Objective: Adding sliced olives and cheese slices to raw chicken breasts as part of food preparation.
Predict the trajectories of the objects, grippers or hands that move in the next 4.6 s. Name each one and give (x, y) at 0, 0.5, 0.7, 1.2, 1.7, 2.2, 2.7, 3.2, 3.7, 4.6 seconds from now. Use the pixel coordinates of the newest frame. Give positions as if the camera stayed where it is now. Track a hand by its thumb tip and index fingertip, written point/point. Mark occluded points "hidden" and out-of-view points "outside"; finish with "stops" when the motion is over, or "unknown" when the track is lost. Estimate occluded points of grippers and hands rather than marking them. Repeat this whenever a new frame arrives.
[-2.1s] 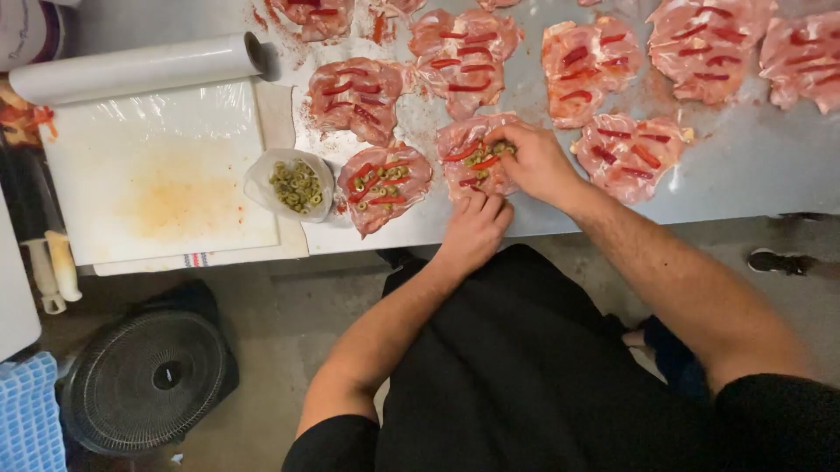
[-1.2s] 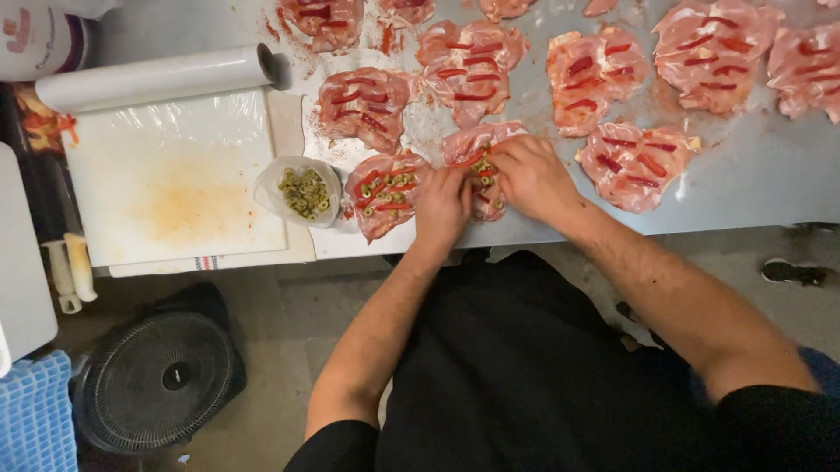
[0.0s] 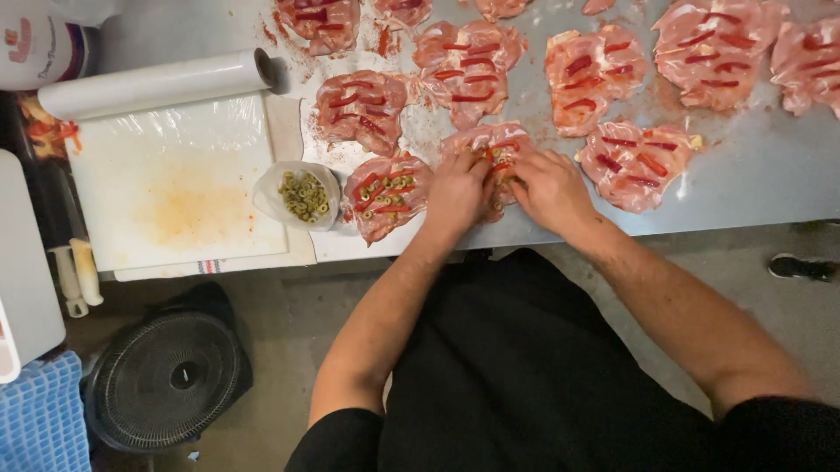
clear plastic container of sliced olives: (299, 195) (299, 195) (299, 195) (299, 195) (299, 195) (290, 191) (260, 212) (323, 206) (418, 198) (575, 207)
left hand: (492, 180)/(489, 166) (481, 176)/(476, 170) (474, 190)/(475, 183) (473, 202)/(474, 185) (311, 228)/(288, 223) (280, 218)/(273, 219) (178, 196)/(206, 184) (283, 174)/(328, 169) (382, 161)/(428, 159) (540, 178)/(578, 170)
right hand: (512, 186)/(513, 178) (507, 150)/(506, 144) (513, 169)/(510, 163) (519, 191)/(507, 170) (488, 200)/(480, 188) (290, 217)/(285, 215) (258, 268)/(222, 202) (296, 217)/(298, 209) (389, 212)/(393, 202) (569, 223)/(572, 210)

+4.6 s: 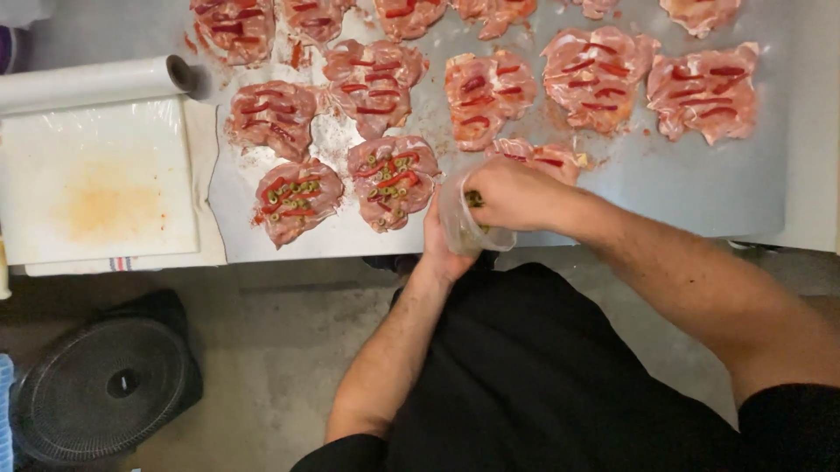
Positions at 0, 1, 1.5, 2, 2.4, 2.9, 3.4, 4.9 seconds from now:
clear plastic container of sliced olives: (469, 210) (437, 221) (439, 219) (441, 215) (444, 215) (448, 214) (492, 200) (591, 144)
handful of sliced green olives: (474, 199) (545, 161) (523, 155) (555, 137) (537, 146) (536, 169) stops
left hand: (430, 180)/(469, 175) (405, 197)/(437, 192) (405, 194)/(436, 188) (411, 187)/(445, 179) (416, 185)/(453, 177) (434, 185)/(477, 181) (481, 173)/(530, 173) (577, 98)/(615, 99)
right hand: (462, 225)/(465, 212) (538, 171)/(531, 159) (519, 174)/(508, 162) (543, 163)/(538, 141) (529, 166)/(520, 146) (697, 71)/(692, 68) (743, 71)/(738, 64) (599, 129)/(594, 106)

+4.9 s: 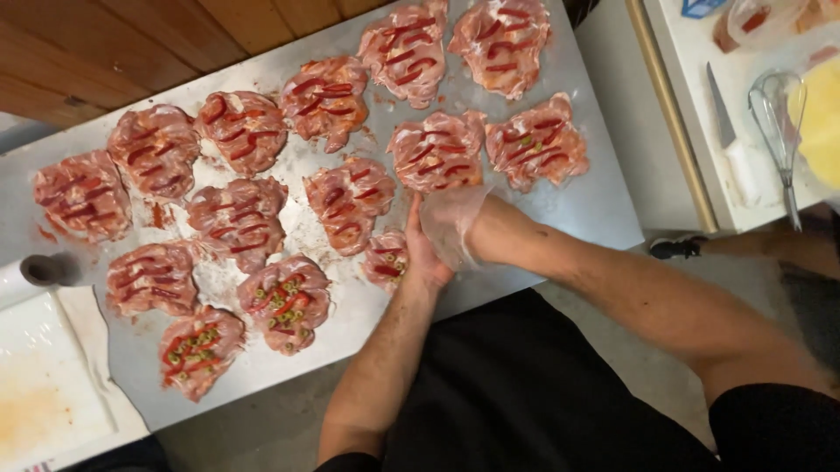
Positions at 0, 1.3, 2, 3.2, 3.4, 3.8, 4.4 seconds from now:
clear plastic container of sliced olives: (451, 226) (475, 236) (469, 234) (467, 237) (464, 237) (444, 237) (442, 211)
handful of sliced green olives: hidden (554, 115) (534, 141) stops
left hand: (422, 194)/(456, 184) (424, 221)/(470, 197) (417, 214)/(461, 201) (412, 215)/(456, 197) (410, 214)/(448, 186) (400, 215)/(433, 193) (404, 186)/(445, 180)
right hand: (437, 234)/(426, 215) (548, 122)/(541, 117) (538, 160)/(523, 144) (558, 136)/(544, 112) (475, 245)/(471, 241) (429, 261)/(419, 252) (424, 232)/(411, 213)

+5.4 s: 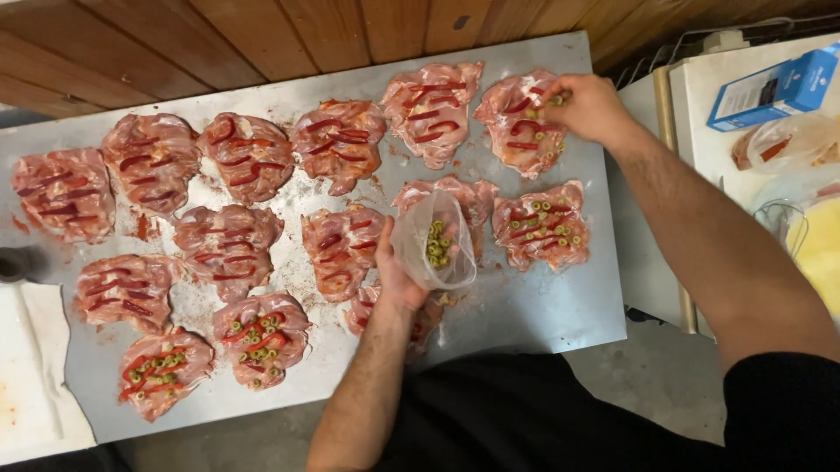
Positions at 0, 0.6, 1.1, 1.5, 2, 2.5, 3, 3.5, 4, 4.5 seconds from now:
clear plastic container of sliced olives: (434, 243) (433, 241) (431, 246) (429, 247) (430, 249) (428, 248) (426, 252) (429, 255) (409, 255) (396, 264)
handful of sliced green olives: (556, 100) (535, 104) (556, 101) (545, 111) (543, 100) (529, 118) stops
left hand: (389, 218)/(431, 204) (384, 218)/(429, 204) (388, 223)/(429, 208) (384, 219)/(422, 215) (382, 225)/(428, 211) (380, 225)/(426, 210) (378, 230)/(424, 213) (382, 235)/(424, 217) (361, 237)/(403, 213) (345, 236)/(389, 208)
right hand: (538, 116)/(543, 107) (520, 117)/(513, 113) (547, 106)/(543, 104) (537, 124)/(531, 113) (563, 98)/(538, 81) (520, 102)/(512, 99) (546, 93)/(542, 90) (554, 97)/(554, 92) (434, 120)/(429, 116) (413, 264)/(411, 270)

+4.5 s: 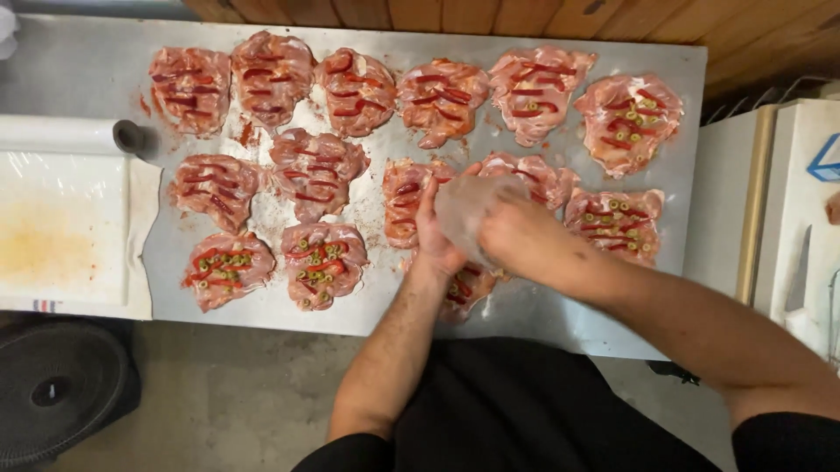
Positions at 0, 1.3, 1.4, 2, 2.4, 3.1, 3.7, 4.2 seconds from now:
clear plastic container of sliced olives: (472, 216) (467, 188) (466, 188) (457, 199) (455, 200) (455, 202) (450, 208) (451, 210)
handful of sliced green olives: hidden (527, 104) (537, 94) (542, 67) (548, 49) (566, 52) (565, 43) (546, 58)
left hand: (434, 176)/(480, 163) (431, 174)/(460, 158) (429, 175)/(457, 159) (417, 182)/(453, 170) (417, 184)/(452, 171) (416, 186)/(451, 170) (411, 189)/(446, 175) (409, 195)/(444, 180)
right hand: (482, 226)/(478, 230) (521, 112)/(508, 101) (533, 92)/(522, 85) (529, 79)/(529, 76) (544, 62)/(535, 51) (564, 69)/(552, 57) (545, 51)/(548, 46) (526, 65)/(527, 61)

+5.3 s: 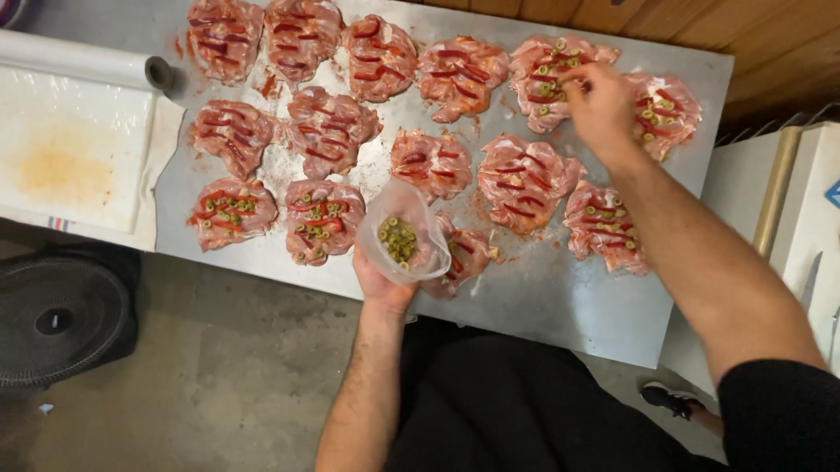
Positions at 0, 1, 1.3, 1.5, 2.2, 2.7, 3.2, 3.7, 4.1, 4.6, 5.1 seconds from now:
clear plastic container of sliced olives: (403, 233) (410, 249) (418, 243) (422, 243) (431, 220) (400, 220) (397, 219) (400, 222) (398, 224) (399, 229) (400, 233)
handful of sliced green olives: hidden hidden hidden hidden (470, 208) (526, 174) (523, 159) (529, 165) (513, 175) stops
left hand: (373, 216)/(422, 197) (385, 213)/(423, 218) (392, 208)/(423, 217) (401, 207)/(430, 216) (416, 191)/(439, 202) (389, 193)/(413, 204) (386, 191)/(412, 203) (389, 193)/(416, 205) (387, 194)/(416, 205) stops
right hand: (556, 90)/(557, 84) (351, 250)/(342, 230) (367, 249)/(363, 228) (382, 246)/(380, 225) (448, 241)/(449, 216) (508, 188)/(510, 178) (516, 170)/(511, 162) (535, 167)/(533, 165) (533, 184)/(536, 176) (511, 191)/(511, 183) (530, 172)/(530, 155)

